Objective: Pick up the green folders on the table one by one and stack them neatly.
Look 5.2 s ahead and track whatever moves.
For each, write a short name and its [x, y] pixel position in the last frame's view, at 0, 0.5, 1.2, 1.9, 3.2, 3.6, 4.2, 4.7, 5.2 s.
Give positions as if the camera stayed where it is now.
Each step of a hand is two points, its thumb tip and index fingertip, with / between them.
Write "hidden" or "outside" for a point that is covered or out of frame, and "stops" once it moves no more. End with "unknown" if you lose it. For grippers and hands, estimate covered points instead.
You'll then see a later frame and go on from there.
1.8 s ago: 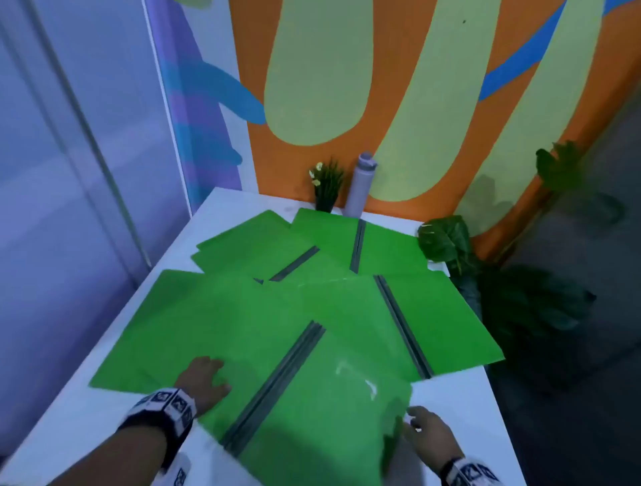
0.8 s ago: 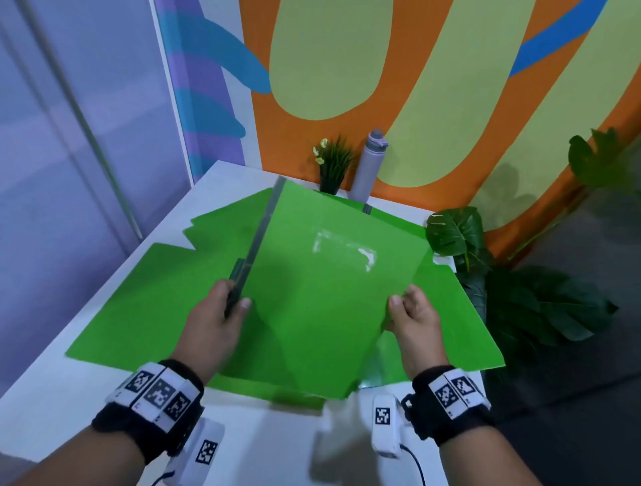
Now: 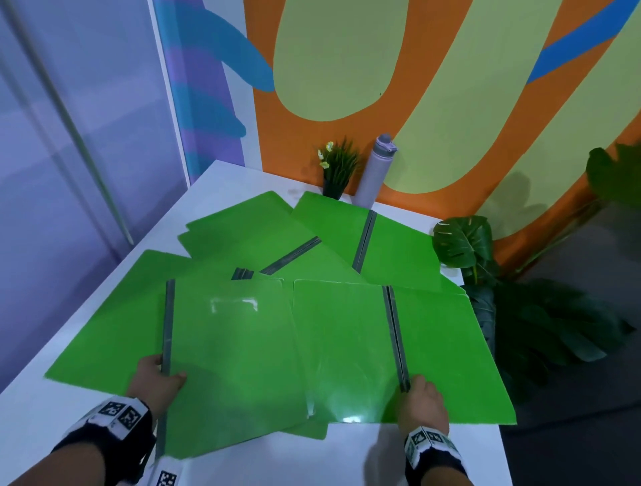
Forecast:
green folder with grey spine: [235, 363] [239, 361] [232, 431] hidden hidden hidden hidden hidden hidden
green folder with grey spine: [398, 346] [413, 353] [271, 357] [317, 373] [256, 333] [234, 326] [232, 321] [284, 351] [354, 396]
green folder with grey spine: [125, 321] [125, 321] [125, 321] [206, 335] hidden hidden hidden hidden hidden
green folder with grey spine: [283, 258] [283, 258] [283, 258] [283, 258] [283, 258] [303, 269] [295, 411] [171, 364] [233, 400]
green folder with grey spine: [365, 241] [365, 241] [365, 241] [365, 241] [365, 241] [365, 241] [341, 284] [339, 349] [339, 349]
green folder with grey spine: [238, 210] [238, 210] [238, 210] [238, 210] [238, 210] [238, 210] [219, 237] [164, 328] [164, 328]
green folder with grey spine: hidden [418, 323] [418, 323] [418, 323] [418, 323] [418, 323] [404, 368] [410, 481] [410, 481]
left hand: [187, 379]/[159, 365] [195, 368]/[171, 349] [233, 353]/[218, 360] [221, 337]/[215, 340] [196, 351]/[194, 348] [174, 358]/[168, 339] [178, 354]/[172, 340] [221, 384]/[219, 367] [230, 420]/[216, 391]
right hand: [409, 396]/[411, 389] [430, 392]/[428, 384] [283, 455]/[269, 441] [371, 381]/[371, 356] [314, 337]/[327, 316] [352, 310]/[370, 291] [343, 397]/[350, 364] [333, 378]/[353, 362] [410, 433]/[428, 418]

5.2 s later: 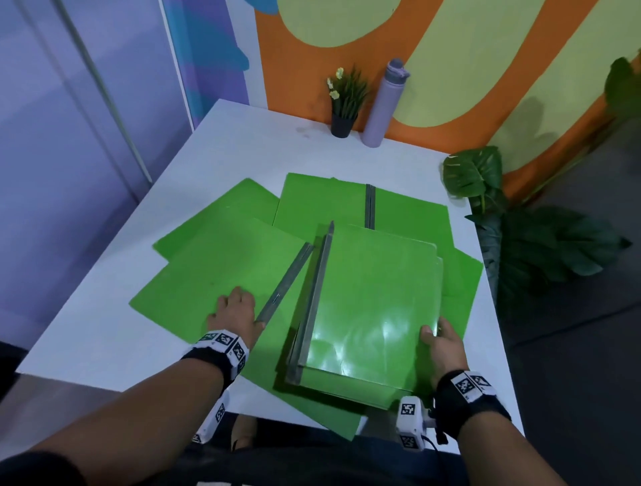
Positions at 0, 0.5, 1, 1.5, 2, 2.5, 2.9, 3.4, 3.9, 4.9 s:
green folder with grey spine: [373, 306] [378, 269] [293, 282] [268, 283] [290, 277] hidden hidden hidden hidden hidden
green folder with grey spine: [265, 311] [283, 247] hidden hidden hidden hidden hidden hidden hidden hidden
green folder with grey spine: [370, 215] [370, 215] [370, 215] [364, 211] [396, 176] [334, 257] [372, 254] [389, 299] [397, 256] [310, 280]
green folder with grey spine: [225, 210] [225, 210] [225, 210] [225, 210] [225, 210] [225, 210] [225, 210] [280, 270] [295, 238] hidden
green folder with grey spine: [461, 286] [461, 286] [461, 286] [461, 286] [461, 286] [461, 286] [461, 286] [461, 286] [461, 286] [389, 245]
left hand: [265, 325]/[250, 304] [236, 244]/[235, 238] [246, 302]/[231, 286] [214, 311]/[206, 294] [242, 301]/[232, 285] [288, 285]/[248, 284] [291, 293]/[287, 265] [265, 300]/[256, 285] [237, 234]/[237, 233] [244, 317]/[236, 307]
right hand: [423, 330]/[438, 320] [427, 308]/[442, 297] [351, 284]/[352, 275] [379, 284]/[362, 249] [451, 226]/[448, 189] [312, 360]/[302, 356] [395, 280]/[408, 276] [431, 314]/[446, 307] [439, 283]/[453, 276] [373, 293]/[391, 295]

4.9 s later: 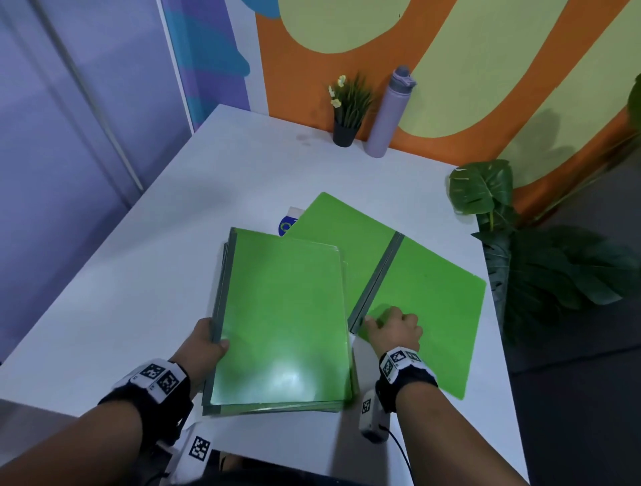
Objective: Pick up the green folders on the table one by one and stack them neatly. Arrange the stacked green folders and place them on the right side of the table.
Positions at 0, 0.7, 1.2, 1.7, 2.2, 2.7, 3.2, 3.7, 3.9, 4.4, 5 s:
green folder with grey spine: [283, 321] [276, 306] [284, 320] hidden hidden hidden hidden hidden hidden hidden hidden
green folder with grey spine: [377, 283] [413, 270] [269, 262] [276, 304] [313, 257] [322, 290] [317, 290] [314, 271] [298, 234] [305, 273] [268, 247]
left hand: [226, 341]/[219, 329] [220, 329]/[209, 317] [220, 297]/[245, 322] [247, 325]/[239, 334] [247, 286]/[251, 259] [266, 303]/[256, 248] [272, 294]/[267, 273] [268, 266]/[254, 245] [249, 226]/[235, 218] [255, 283]/[251, 263] [224, 276]/[194, 249]
right hand: [367, 317]/[388, 319] [429, 303]/[428, 303] [357, 294]/[332, 274] [305, 399]/[285, 383] [371, 294]/[410, 263] [381, 309]/[393, 253] [372, 308]/[385, 269] [374, 286]/[386, 274] [379, 264]/[376, 263] [363, 307]/[362, 274] [334, 289]/[351, 282]

